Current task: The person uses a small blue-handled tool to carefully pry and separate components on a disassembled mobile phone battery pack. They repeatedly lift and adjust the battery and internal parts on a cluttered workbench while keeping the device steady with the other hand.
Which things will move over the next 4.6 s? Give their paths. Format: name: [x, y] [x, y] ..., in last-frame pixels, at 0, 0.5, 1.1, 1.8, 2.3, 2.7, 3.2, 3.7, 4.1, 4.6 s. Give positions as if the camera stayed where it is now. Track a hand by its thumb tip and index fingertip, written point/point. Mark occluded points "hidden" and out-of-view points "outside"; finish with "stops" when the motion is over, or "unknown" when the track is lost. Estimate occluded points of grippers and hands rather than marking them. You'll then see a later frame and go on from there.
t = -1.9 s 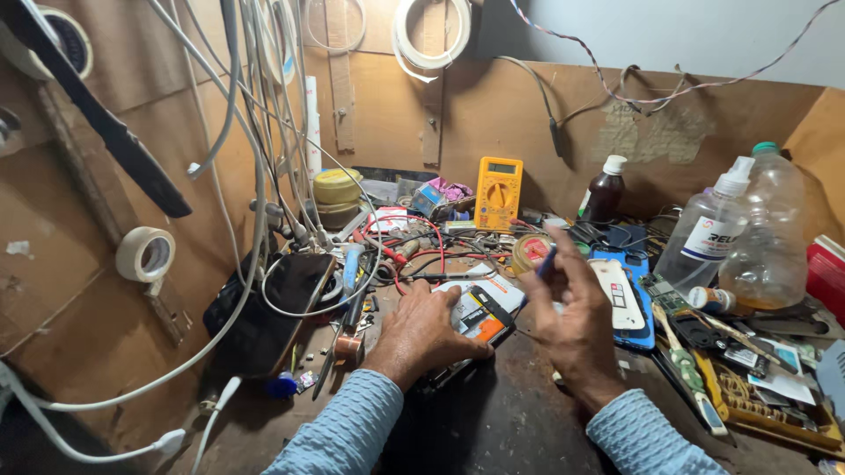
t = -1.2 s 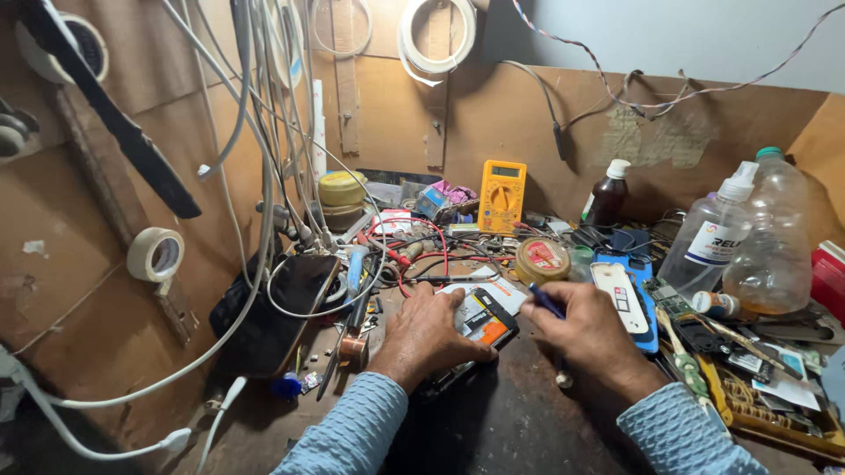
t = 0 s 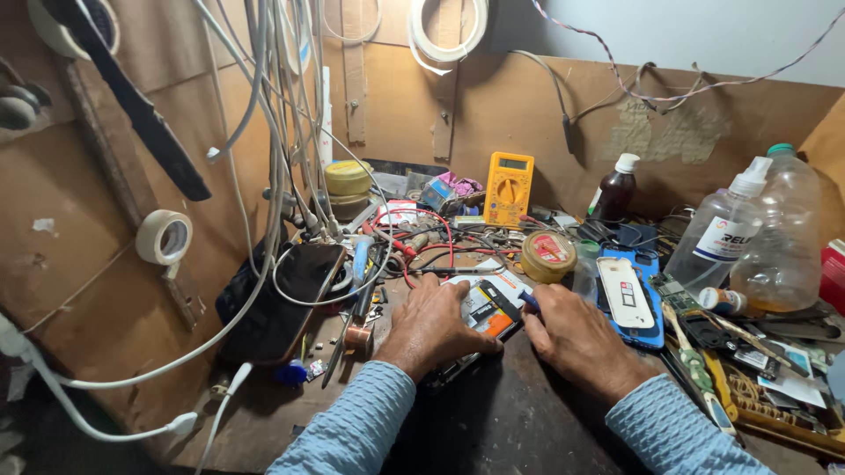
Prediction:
small blue-handled screwdriver: [529, 301] [538, 298] [551, 305] [547, 303] [558, 297] [547, 276] [537, 248] [523, 254] [523, 253] [515, 246]
right hand: [527, 316]/[539, 307] [521, 311]/[536, 304] [537, 317]/[549, 304] [533, 319]/[544, 307] [556, 305]/[555, 293] [544, 283]/[543, 270] [531, 242]/[545, 223] [519, 249]/[535, 218] [515, 250]/[535, 219] [502, 248]/[524, 202]

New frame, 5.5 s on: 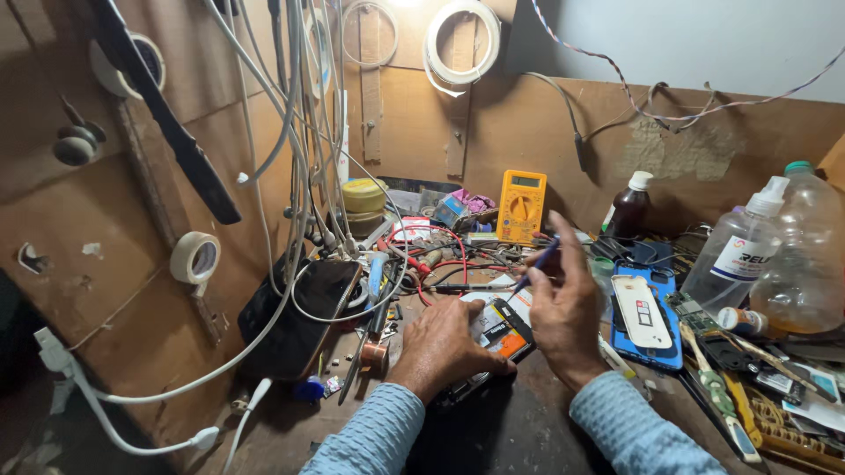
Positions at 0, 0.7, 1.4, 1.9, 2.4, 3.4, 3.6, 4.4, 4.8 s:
small blue-handled screwdriver: [536, 268] [602, 302] [603, 304] [600, 305] [602, 307] [586, 303] [573, 287] [553, 282] [548, 274]
opened phone with orange-and-white battery: [485, 347] [465, 351] [483, 316] [483, 318] [476, 287] [475, 341] stops
left hand: [510, 375]/[477, 311] [478, 346]/[458, 313] [494, 300]/[509, 302] [494, 307]/[507, 305] [495, 294]/[477, 265] [499, 362]/[465, 299] [498, 365]/[466, 299] stops
right hand: [529, 269]/[552, 213] [599, 302]/[642, 265] [598, 304]/[641, 269] [594, 303]/[637, 268] [598, 305]/[640, 270] [583, 299]/[621, 266] [572, 287]/[607, 250] [550, 281]/[577, 245] [544, 273]/[572, 236]

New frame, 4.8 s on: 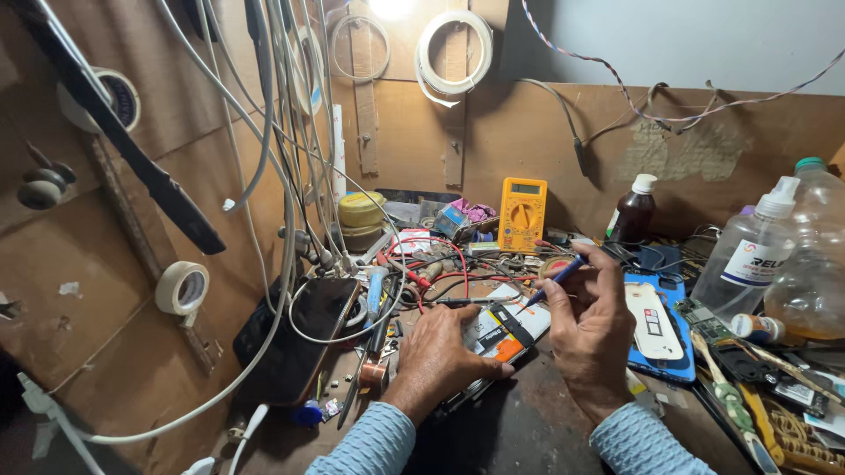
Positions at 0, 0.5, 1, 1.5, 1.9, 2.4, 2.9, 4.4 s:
right hand: [547, 283]/[575, 245] [541, 285]/[567, 248] [537, 284]/[564, 249] [518, 290]/[546, 239] [520, 290]/[548, 241] [524, 274]/[544, 231] [535, 273]/[551, 227] [537, 279]/[557, 226]

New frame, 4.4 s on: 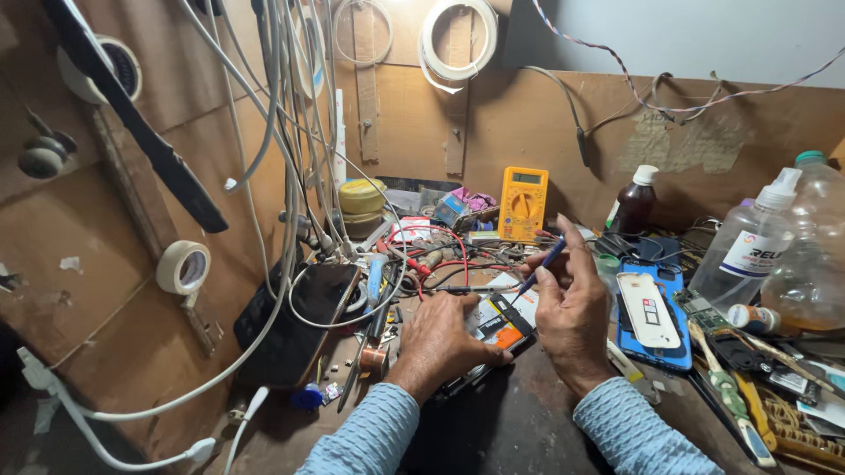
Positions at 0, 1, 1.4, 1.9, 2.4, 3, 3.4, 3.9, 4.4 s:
small blue-handled screwdriver: [540, 270] [546, 275] [539, 270] [540, 264] [538, 267] [535, 261] [539, 254] [534, 255] [534, 258]
right hand: [537, 268]/[558, 215] [531, 277]/[567, 228] [525, 275]/[558, 217] [533, 267]/[556, 218] [523, 267]/[545, 219] [526, 268]/[545, 217] [519, 268]/[545, 218] [523, 258]/[539, 211] [520, 265]/[539, 210]

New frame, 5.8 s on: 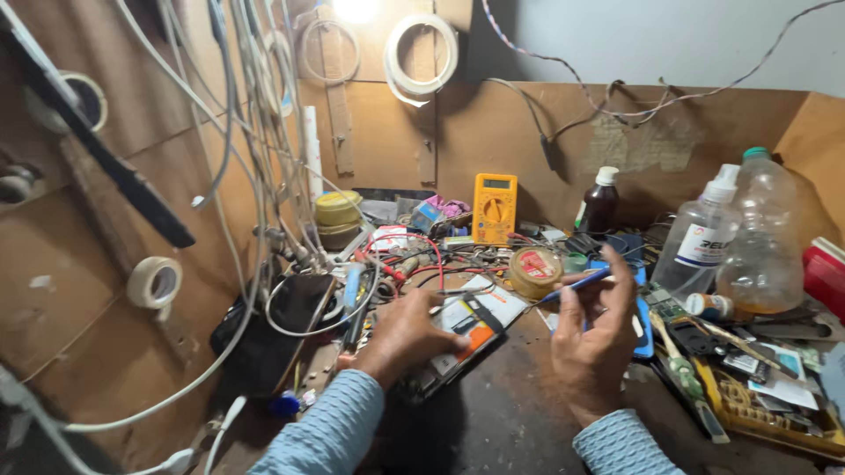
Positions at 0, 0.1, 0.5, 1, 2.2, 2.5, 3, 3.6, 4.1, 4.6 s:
small blue-handled screwdriver: [572, 286] [564, 289] [568, 291] [568, 293] [554, 306] [530, 331] [490, 313] [484, 310] [480, 306] [475, 308]
opened phone with orange-and-white battery: [453, 346] [446, 348] [441, 323] [448, 322] [458, 338] stops
left hand: [468, 346]/[439, 298] [462, 340]/[433, 306] [473, 304]/[474, 311] [467, 306]/[467, 318] [486, 355]/[439, 305] [487, 350]/[439, 310] [491, 349]/[443, 311] [486, 344]/[444, 311] [486, 347]/[442, 311] [479, 335]/[442, 309]
right hand: [568, 290]/[607, 249] [561, 290]/[600, 252] [564, 291]/[606, 254] [560, 292]/[601, 254] [538, 305]/[562, 282] [530, 333]/[549, 323] [494, 313]/[493, 303] [482, 310]/[483, 306] [477, 305]/[482, 304] [473, 309]/[479, 316]

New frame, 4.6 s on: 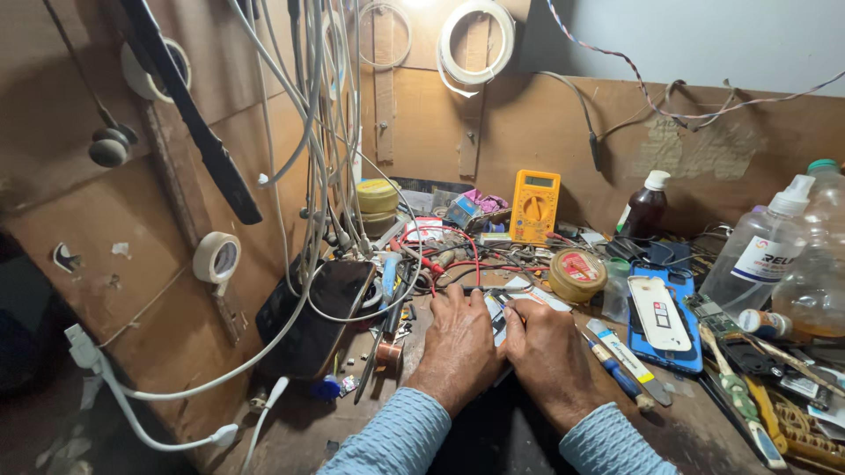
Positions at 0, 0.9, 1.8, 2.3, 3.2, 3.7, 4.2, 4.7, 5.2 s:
small blue-handled screwdriver: [507, 306] [507, 302] [587, 283] [578, 268] [565, 282] [567, 280] [563, 279] [561, 284] [550, 273]
left hand: [508, 334]/[471, 304] [512, 346]/[482, 294] [519, 350]/[481, 303] [510, 350]/[484, 294] stops
right hand: [505, 308]/[510, 315] [508, 310]/[509, 306] [573, 284]/[563, 264] [566, 269]/[561, 264] [557, 282]/[584, 239] [554, 285]/[581, 241] [548, 291]/[571, 245] [545, 296]/[571, 245] [537, 280]/[562, 232]

